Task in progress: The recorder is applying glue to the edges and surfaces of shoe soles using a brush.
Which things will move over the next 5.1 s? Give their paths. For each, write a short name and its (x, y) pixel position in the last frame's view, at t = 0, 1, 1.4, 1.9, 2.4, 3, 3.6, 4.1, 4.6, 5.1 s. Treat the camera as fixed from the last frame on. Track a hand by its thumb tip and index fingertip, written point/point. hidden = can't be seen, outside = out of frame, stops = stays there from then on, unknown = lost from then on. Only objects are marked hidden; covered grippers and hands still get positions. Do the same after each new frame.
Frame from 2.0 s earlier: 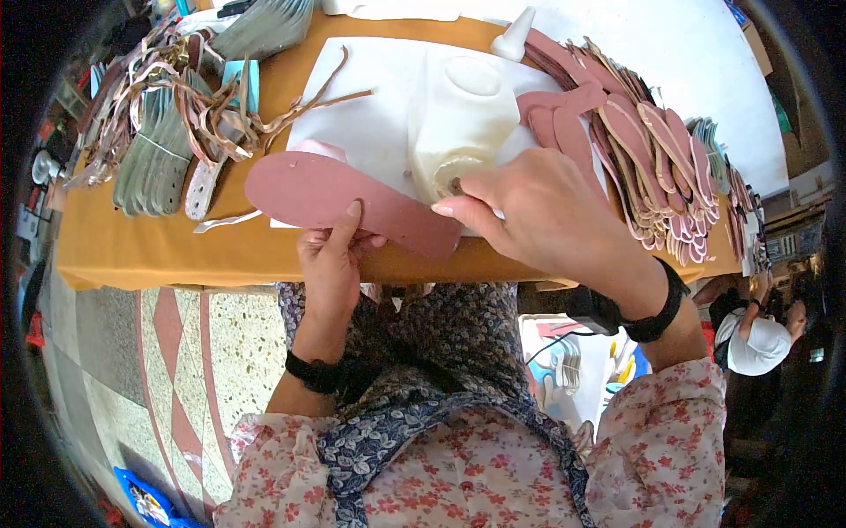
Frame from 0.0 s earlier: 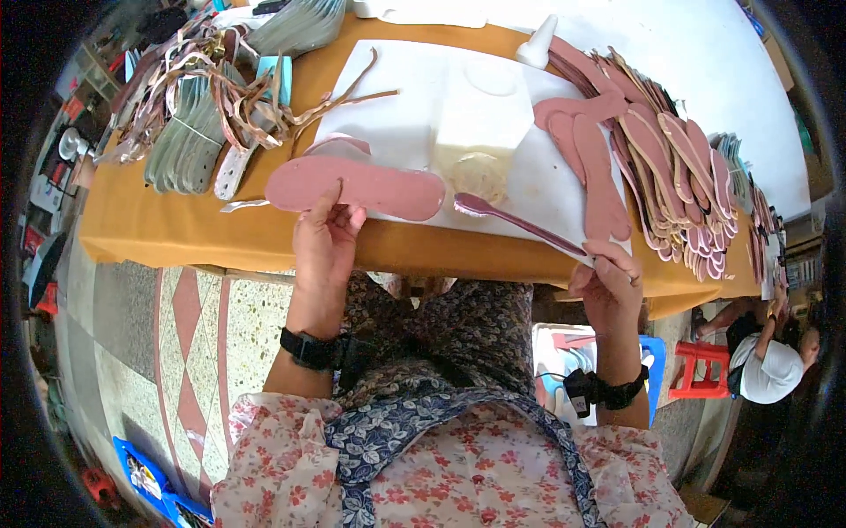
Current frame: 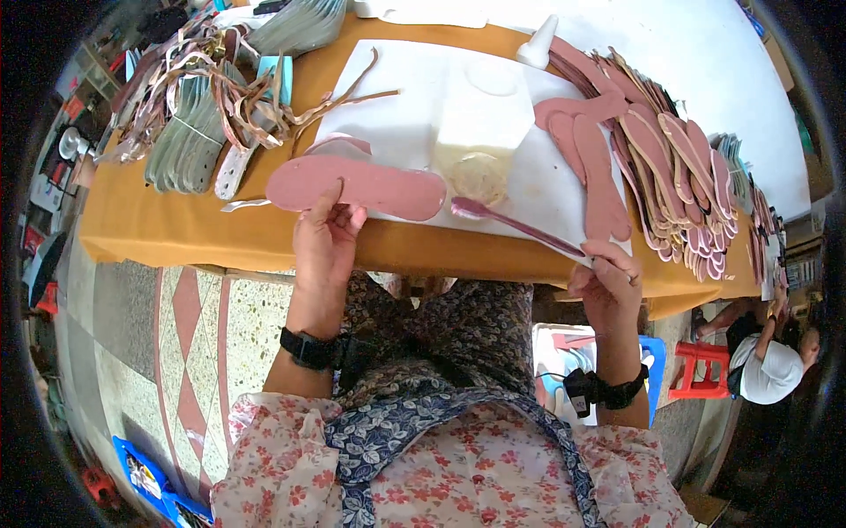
pink shoe insole: (354, 186) (366, 190) (365, 190) (363, 186) (362, 187) (342, 188) (322, 192) (305, 193) (294, 201) (294, 207)
purple and white toothbrush: (524, 230) (512, 245) (518, 243) (500, 247) (472, 245) (503, 249) (574, 225) (525, 211) (489, 211) (548, 218)
left hand: (330, 182)/(336, 176) (343, 179)/(347, 171) (344, 178)/(346, 170) (346, 181)/(351, 174) (347, 186)/(352, 179) (321, 187)/(327, 179) (305, 190)/(309, 183) (293, 195)/(295, 188) (283, 203)/(282, 194) (276, 209)/(279, 201)
right hand: (600, 259)/(583, 246) (583, 251)/(569, 239) (589, 253)/(580, 244) (560, 265)/(550, 254) (525, 265)/(514, 254) (549, 270)/(542, 257) (612, 249)/(603, 241) (525, 241)/(537, 225) (465, 235)/(501, 241) (585, 237)/(563, 234)

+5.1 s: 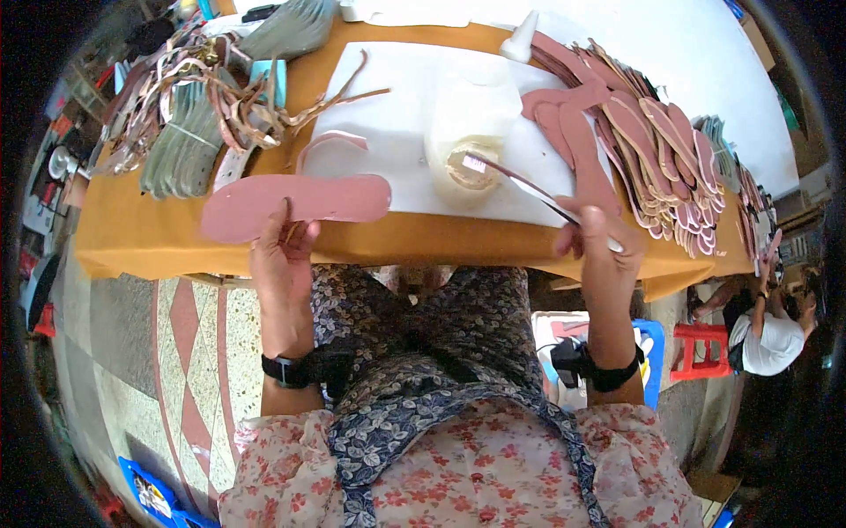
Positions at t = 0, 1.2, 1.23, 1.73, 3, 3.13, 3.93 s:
pink shoe insole: (296, 202) (288, 268) (289, 272) (300, 287) (305, 273) (310, 275) (285, 250)
purple and white toothbrush: (543, 195) (534, 321) (533, 321) (504, 341) (510, 278) (504, 270) (546, 208)
left hand: (279, 204)/(282, 197) (260, 277)/(256, 262) (261, 281)/(256, 267) (276, 294)/(283, 278) (267, 286)/(272, 271) (273, 286)/(279, 270) (269, 253)/(269, 242)
right hand: (579, 210)/(558, 211) (592, 381)/(584, 362) (591, 381)/(583, 362) (566, 393)/(556, 380) (579, 344)/(556, 324) (578, 338)/(552, 320) (578, 236)/(567, 223)

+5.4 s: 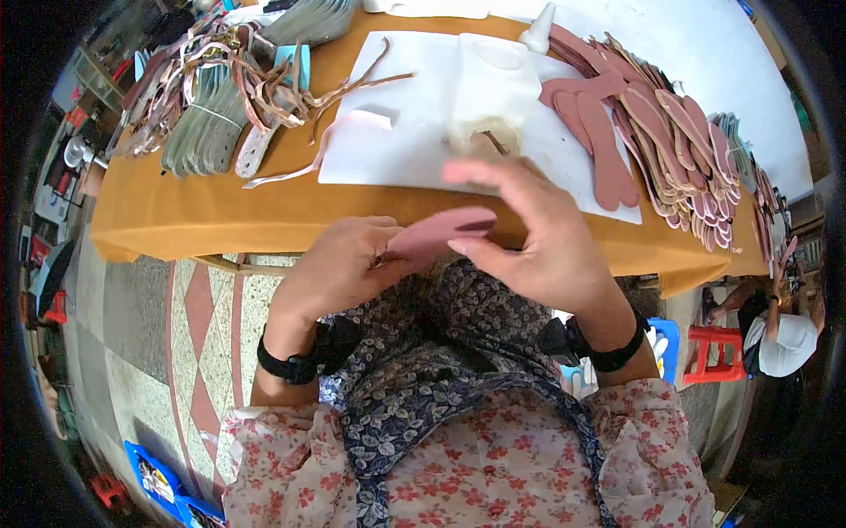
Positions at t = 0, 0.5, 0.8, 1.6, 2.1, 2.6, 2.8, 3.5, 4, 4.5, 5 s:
pink shoe insole: (426, 238) (427, 218) (407, 195) (273, 228) (289, 228) (299, 228) (320, 225) (368, 225) (389, 235) (375, 231) (357, 222)
purple and white toothbrush: (498, 147) (498, 147) (498, 147) (498, 147) (529, 162) (547, 153) (554, 157) (451, 222) (437, 179) (446, 205) (474, 232)
left hand: (405, 268)/(419, 247) (254, 210)/(224, 189) (366, 248)/(366, 214) (278, 237)/(270, 213) (298, 236)/(287, 222) (312, 238)/(301, 225) (334, 240)/(327, 225) (375, 240)/(375, 221) (398, 258)/(397, 237) (377, 245)/(379, 226) (355, 229)/(360, 215)
right hand: (465, 236)/(459, 166) (507, 230)/(514, 221) (508, 218)/(510, 211) (553, 210)/(566, 176) (509, 187)/(516, 162) (531, 175)/(530, 166) (569, 176)/(567, 167) (512, 257)/(502, 245) (485, 210)/(478, 194) (493, 232)/(484, 219) (520, 263)/(512, 255)

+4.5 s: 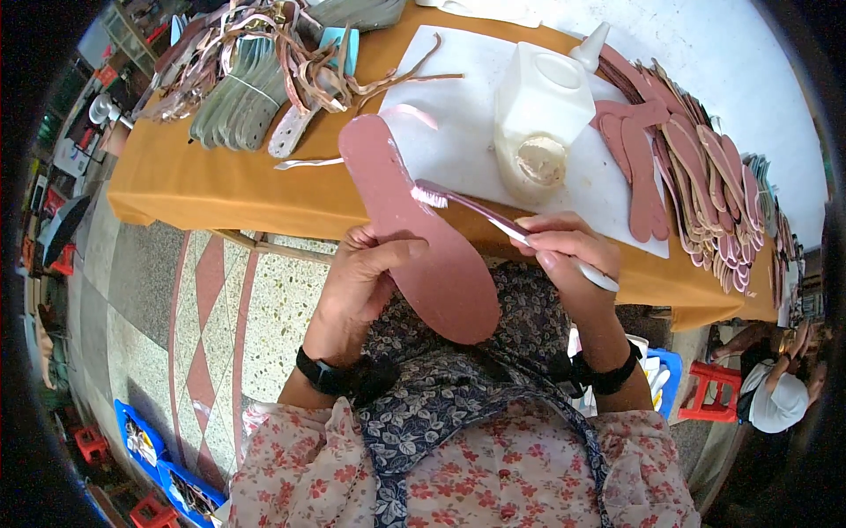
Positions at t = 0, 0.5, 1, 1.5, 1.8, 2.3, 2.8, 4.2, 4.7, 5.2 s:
pink shoe insole: (414, 234) (395, 222) (363, 206) (339, 210) (334, 210) (331, 210) (337, 209) (376, 199) (370, 201) (361, 202)
purple and white toothbrush: (516, 231) (534, 259) (568, 266) (585, 207) (557, 192) (576, 174) (596, 159) (612, 207) (570, 193) (576, 195)
left hand: (415, 249)/(419, 229) (392, 229)/(399, 214) (362, 209)/(363, 192) (332, 208)/(332, 192) (326, 208)/(326, 187) (321, 207)/(321, 189) (330, 209)/(330, 191) (376, 200)/(381, 186) (368, 199)/(366, 182) (359, 200)/(358, 183)
right hand: (534, 252)/(529, 238) (556, 287)/(550, 278) (582, 290)/(579, 277) (579, 214)/(581, 201) (554, 204)/(554, 190) (568, 175)/(571, 176) (599, 147)/(592, 155) (627, 220)/(621, 211) (569, 205)/(570, 190) (662, 223)/(650, 185)

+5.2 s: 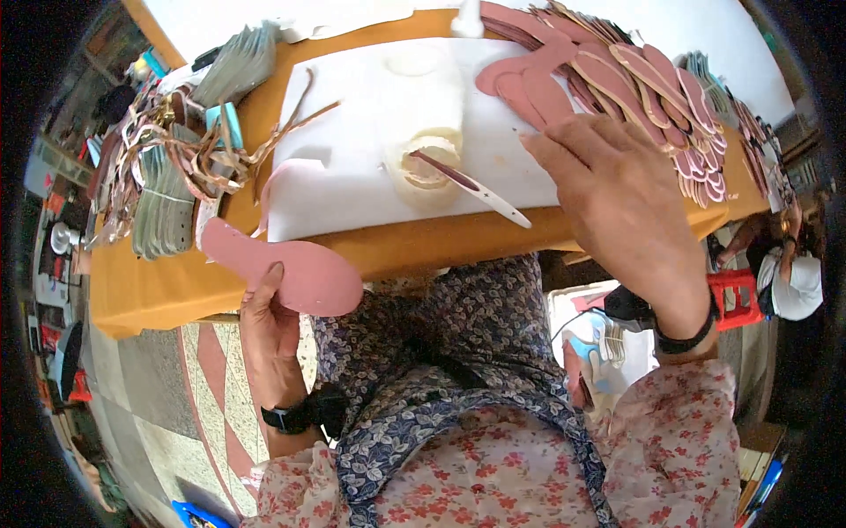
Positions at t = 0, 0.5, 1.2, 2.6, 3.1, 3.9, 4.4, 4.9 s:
pink shoe insole: (279, 268) (269, 262) (262, 285) (282, 290) (281, 289) (272, 293) stops
left hand: (274, 268)/(272, 250) (281, 277)/(281, 257) (254, 288)/(251, 269) (277, 295)/(271, 272) (277, 291)/(273, 270) (264, 296)/(261, 275) (268, 288)/(261, 272) (270, 288)/(267, 276)
right hand: (574, 180)/(542, 143) (561, 246)/(545, 206) (522, 281)/(508, 241) (495, 324)/(481, 282) (495, 346)/(480, 303) (483, 451)/(458, 405) (696, 139)/(674, 174) (645, 99)/(635, 108)

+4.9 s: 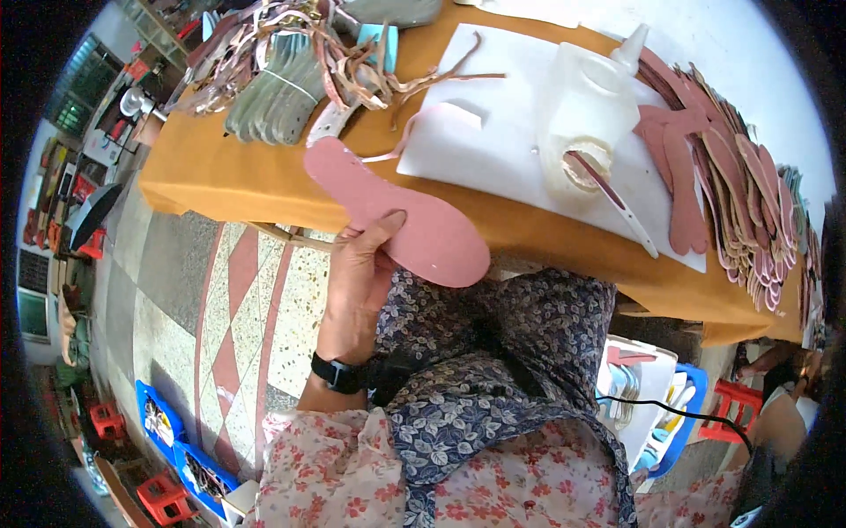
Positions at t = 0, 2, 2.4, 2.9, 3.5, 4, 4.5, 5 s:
pink shoe insole: (394, 215) (440, 198) (440, 205) (455, 214) (478, 231) (459, 219) (431, 213) (427, 213)
purple and white toothbrush: (617, 202) (634, 257) (604, 257) (583, 246) (558, 210) (569, 229) (646, 219) (614, 199)
left hand: (392, 215)/(392, 202) (440, 204)/(442, 186) (442, 212)/(446, 196) (456, 228)/(460, 211) (479, 250)/(483, 233) (460, 233)/(464, 217) (431, 218)/(431, 203) (427, 218)/(427, 205)
right hand: (770, 199)/(758, 201) (690, 284)/(661, 266) (654, 284)/(633, 268) (627, 271)/(606, 254) (595, 234)/(577, 213) (621, 248)/(592, 236) (659, 230)/(652, 222) (611, 202)/(615, 205)

